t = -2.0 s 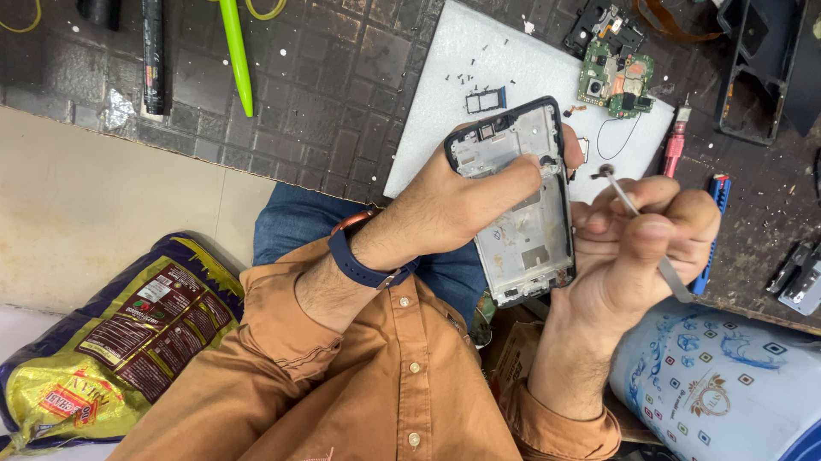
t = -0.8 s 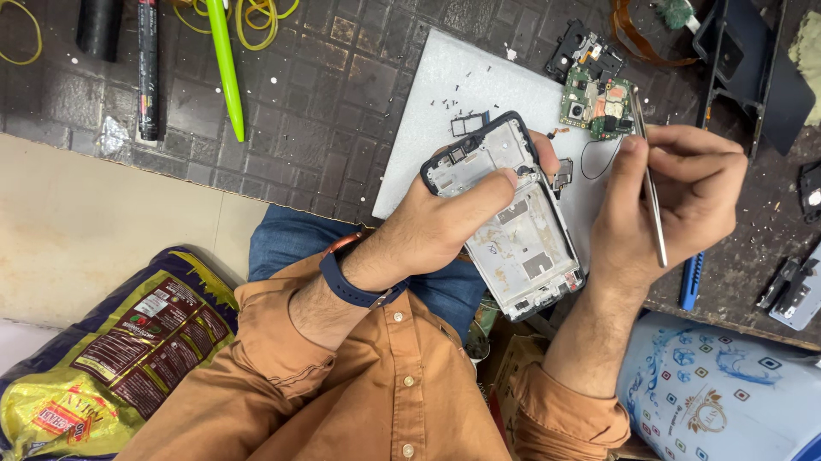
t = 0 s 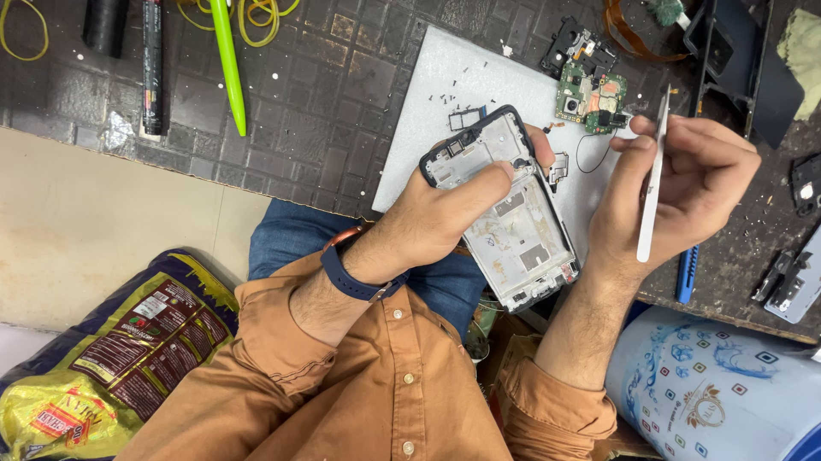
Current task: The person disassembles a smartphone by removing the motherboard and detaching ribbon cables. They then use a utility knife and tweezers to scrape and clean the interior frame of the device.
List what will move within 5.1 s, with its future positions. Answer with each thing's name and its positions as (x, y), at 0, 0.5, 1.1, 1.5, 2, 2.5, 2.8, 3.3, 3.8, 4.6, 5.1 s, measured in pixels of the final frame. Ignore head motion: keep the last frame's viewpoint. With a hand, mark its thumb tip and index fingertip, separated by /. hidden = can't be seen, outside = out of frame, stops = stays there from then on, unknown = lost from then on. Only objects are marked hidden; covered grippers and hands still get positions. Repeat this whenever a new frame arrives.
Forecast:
smartphone frame: (503, 211) (502, 210) (503, 209) (503, 210) (500, 212) (499, 209) (500, 209) (501, 209) (501, 209) (500, 208) (482, 205)
metal tweezers: (654, 174) (664, 180) (661, 186) (657, 198) (657, 194) (694, 202) (682, 196) (668, 189) (675, 187) (678, 198) (681, 211)
small round vibration motor: hidden (666, 89) (678, 99) (687, 106) (681, 102) (674, 98) (670, 96) (675, 88) (680, 80) (636, 97) (636, 97)
left hand: (503, 171)/(546, 163) (502, 172)/(545, 161) (506, 171)/(542, 168) (505, 173)/(542, 170) (505, 173)/(542, 170) (503, 172)/(539, 172) (505, 174)/(541, 171) (506, 174)/(543, 174) (505, 172)/(544, 170) (503, 173)/(541, 171) (435, 115)/(532, 172)
right hand: (652, 130)/(675, 144) (681, 159)/(697, 129) (688, 155)/(690, 92) (683, 161)/(662, 99) (681, 168)/(677, 88) (752, 249)/(693, 152) (739, 215)/(682, 109) (715, 186)/(674, 94) (725, 184)/(691, 96) (748, 203)/(683, 122) (759, 232)/(688, 159)

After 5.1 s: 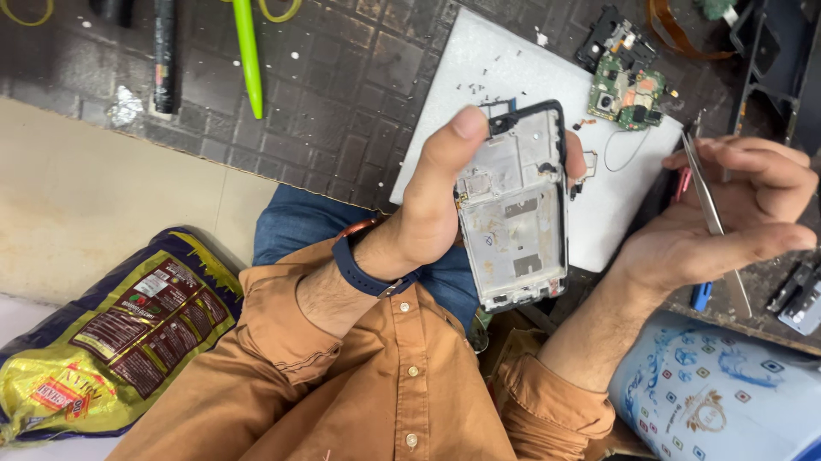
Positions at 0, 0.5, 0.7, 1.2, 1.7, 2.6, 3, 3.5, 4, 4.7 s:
smartphone frame: (512, 207) (509, 212) (508, 214) (499, 205) (500, 218) (498, 212) (490, 186) (494, 183) (496, 180) (502, 181)
metal tweezers: (715, 223) (727, 247) (727, 248) (731, 229) (724, 206) (617, 298) (563, 266) (571, 265) (568, 259) (524, 283)
left hand: (471, 108)/(565, 175) (413, 99)/(562, 181) (403, 97)/(564, 185) (411, 84)/(546, 172) (442, 86)/(564, 174) (443, 154)/(510, 163) (451, 140)/(490, 155) (455, 135)/(491, 157) (462, 135)/(493, 155) (467, 129)/(492, 152)
right hand: (801, 251)/(725, 168) (809, 311)/(742, 203) (799, 313)/(720, 212) (789, 268)/(749, 198) (730, 201)/(743, 182) (593, 257)/(620, 273) (520, 231)/(557, 232) (527, 222)/(573, 237) (520, 214)/(567, 231) (489, 229)/(536, 254)

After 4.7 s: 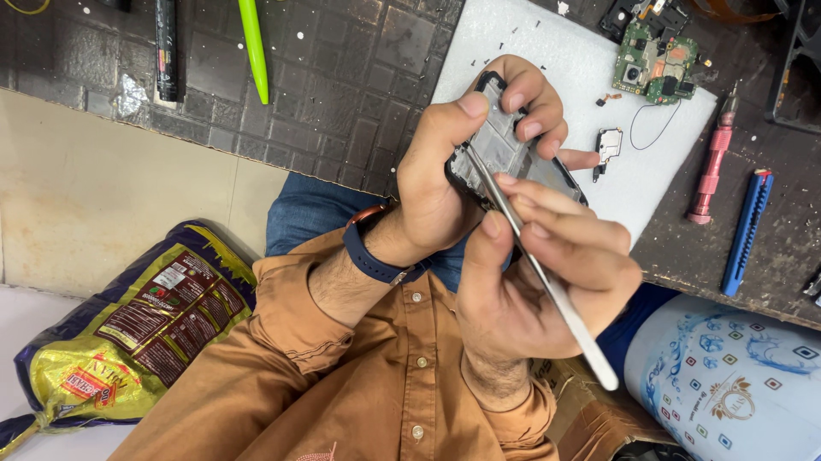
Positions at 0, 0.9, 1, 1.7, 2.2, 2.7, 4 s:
metal tweezers: (539, 265) (471, 250) (470, 253) (492, 239) (496, 245) (579, 255) (551, 246)
left hand: (475, 102)/(503, 128) (469, 107)/(503, 124) (470, 108)/(504, 126) (469, 107)/(508, 123) (470, 110)/(506, 124) (476, 106)/(510, 125) (478, 108)/(519, 128)
right hand: (500, 208)/(552, 234) (443, 218)/(476, 253) (444, 220)/(480, 256) (458, 203)/(509, 208) (464, 208)/(503, 193) (548, 232)/(587, 212) (527, 222)/(558, 220)

